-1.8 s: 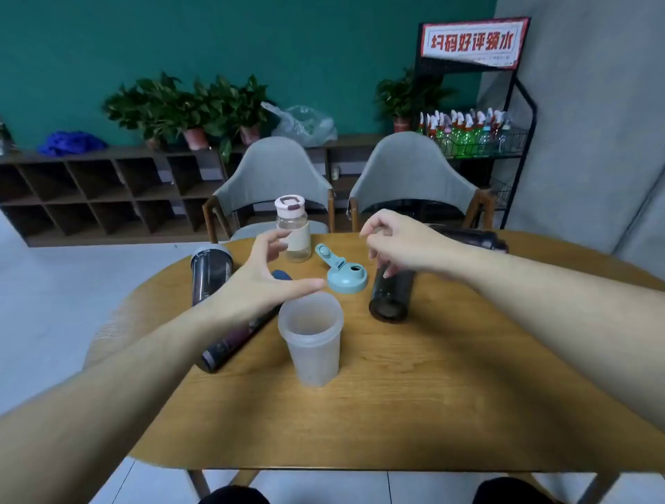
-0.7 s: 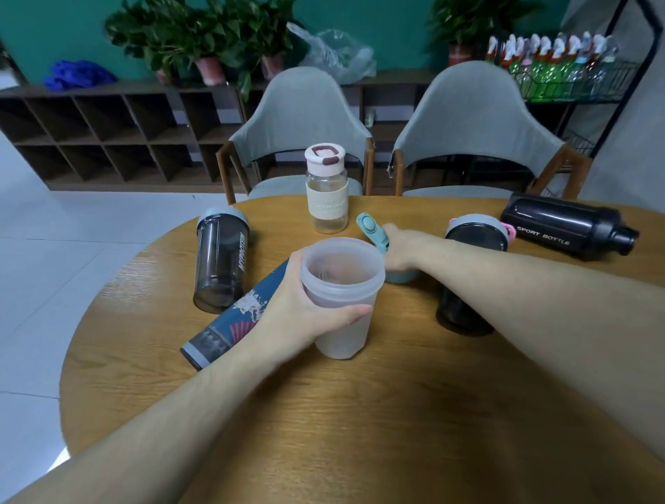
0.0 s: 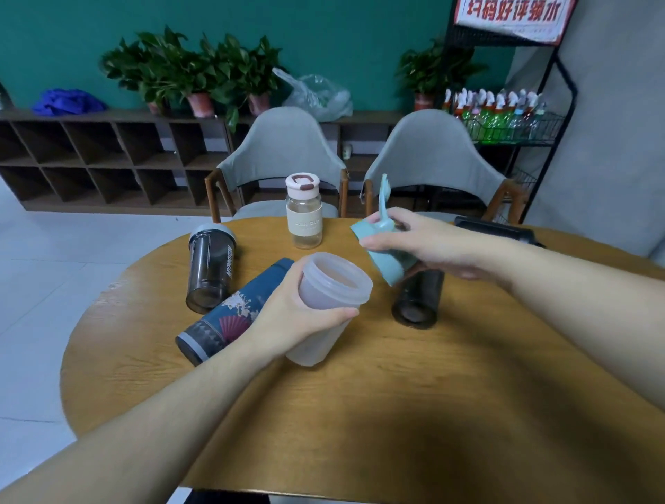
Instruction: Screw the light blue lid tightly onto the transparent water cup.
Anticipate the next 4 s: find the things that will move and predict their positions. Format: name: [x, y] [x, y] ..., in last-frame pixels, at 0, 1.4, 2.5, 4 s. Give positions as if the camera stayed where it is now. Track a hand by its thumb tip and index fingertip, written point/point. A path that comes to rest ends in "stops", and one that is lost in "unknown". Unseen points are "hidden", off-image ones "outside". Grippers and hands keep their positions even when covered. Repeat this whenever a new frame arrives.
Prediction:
translucent plastic shaker cup: [326, 310] [367, 382] [398, 383] [400, 346]
light blue flip-top lid: [383, 247] [418, 350] [435, 365] [433, 331]
left hand: [356, 314]/[335, 262] [409, 401]/[392, 306] [408, 417]/[416, 304] [411, 384]/[416, 276]
right hand: [360, 244]/[361, 227] [451, 410]/[394, 303] [429, 321]/[403, 352] [407, 360]/[419, 292]

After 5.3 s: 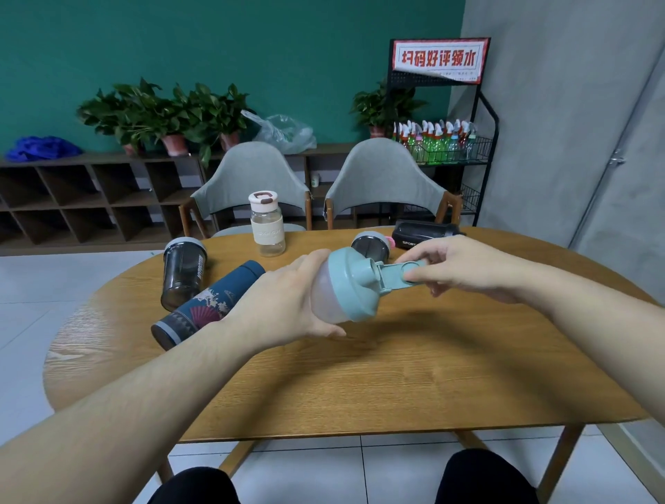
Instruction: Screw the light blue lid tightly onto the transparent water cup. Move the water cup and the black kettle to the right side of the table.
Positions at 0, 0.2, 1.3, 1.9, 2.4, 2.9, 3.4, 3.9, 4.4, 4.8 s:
translucent plastic shaker cup: [325, 293] [334, 290] [444, 276] [491, 272] [511, 264] [554, 254] [537, 240] [534, 234] stops
light blue flip-top lid: [357, 282] [365, 279] [466, 223] [504, 229] [523, 220] [561, 216] [546, 206] stops
smoky black shaker with pink loop cap: [370, 248] [370, 248] [370, 248] [365, 274] [433, 220] [510, 215] [503, 217] [505, 213] [506, 206] [506, 206]
black sport bottle: [425, 233] [425, 233] [425, 233] [425, 233] [425, 233] [425, 233] [425, 233] [425, 233] [425, 233] [449, 221]
left hand: [349, 335]/[334, 253] [360, 333]/[338, 253] [427, 258]/[415, 224] [393, 263]/[353, 246] [453, 218]/[422, 197] [532, 222]/[494, 196] [523, 222]/[488, 199] [526, 223]/[484, 198] [461, 215]/[454, 198] [430, 246]/[439, 214]
right hand: [403, 276]/[394, 269] [392, 266]/[387, 258] [446, 241]/[489, 196] [487, 242]/[525, 205] [507, 236]/[542, 195] [544, 231]/[578, 194] [530, 220]/[564, 190] [528, 225]/[576, 190] [538, 239]/[539, 231] [482, 233]/[478, 229]

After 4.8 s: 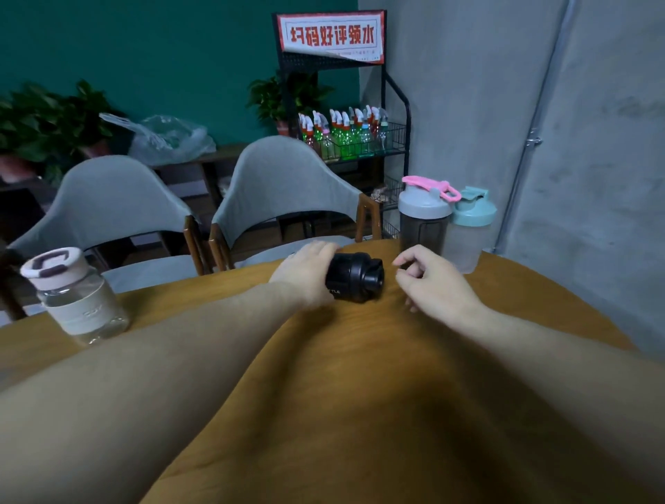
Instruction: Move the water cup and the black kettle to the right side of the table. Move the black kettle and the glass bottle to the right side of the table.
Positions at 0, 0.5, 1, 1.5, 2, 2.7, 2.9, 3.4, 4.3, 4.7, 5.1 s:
black sport bottle: [340, 276] [314, 280] [123, 288] outside outside [226, 254] [343, 261] [440, 269] [460, 267] [458, 254] [458, 254]
glass bottle with white sleeve and lid: [78, 298] [78, 298] [78, 298] [78, 298] [89, 296] [305, 263] [415, 266] [519, 262] [522, 259] stops
left hand: [333, 295]/[340, 244] [321, 302]/[322, 253] [160, 287]/[120, 250] [12, 297]/outside [12, 294]/outside [256, 251]/[214, 219] [374, 268]/[327, 231] [476, 280]/[426, 243] [483, 295]/[423, 255] [331, 337]/[317, 319] [20, 390]/[5, 382]
right hand: [398, 272]/[392, 266] [370, 248]/[362, 243] [202, 298]/[220, 271] [31, 317]/[106, 259] [46, 299]/[99, 268] [276, 262]/[313, 224] [389, 264]/[418, 225] [495, 258]/[527, 232] [508, 287]/[539, 268] [400, 329]/[409, 332] [108, 393]/[159, 369]

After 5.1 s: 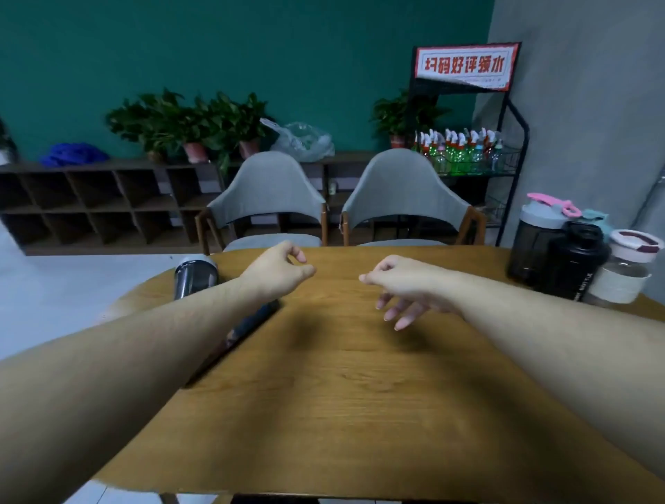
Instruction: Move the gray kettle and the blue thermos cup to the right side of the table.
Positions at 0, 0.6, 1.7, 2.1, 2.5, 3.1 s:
gray shaker with white lettering: [194, 280] [192, 296] [283, 263] [438, 263] [572, 297] [616, 300]
blue patterned thermos: [241, 330] [241, 330] [336, 295] [493, 289] [639, 299] outside
left hand: [316, 267]/[305, 263] [213, 268]/[175, 269] [304, 263]/[284, 253] [460, 275]/[420, 238] [597, 320]/[543, 269] [639, 327]/[587, 270]
right hand: [360, 277]/[372, 277] [232, 290]/[275, 277] [323, 276]/[344, 260] [484, 271]/[517, 247] [625, 295]/outside outside

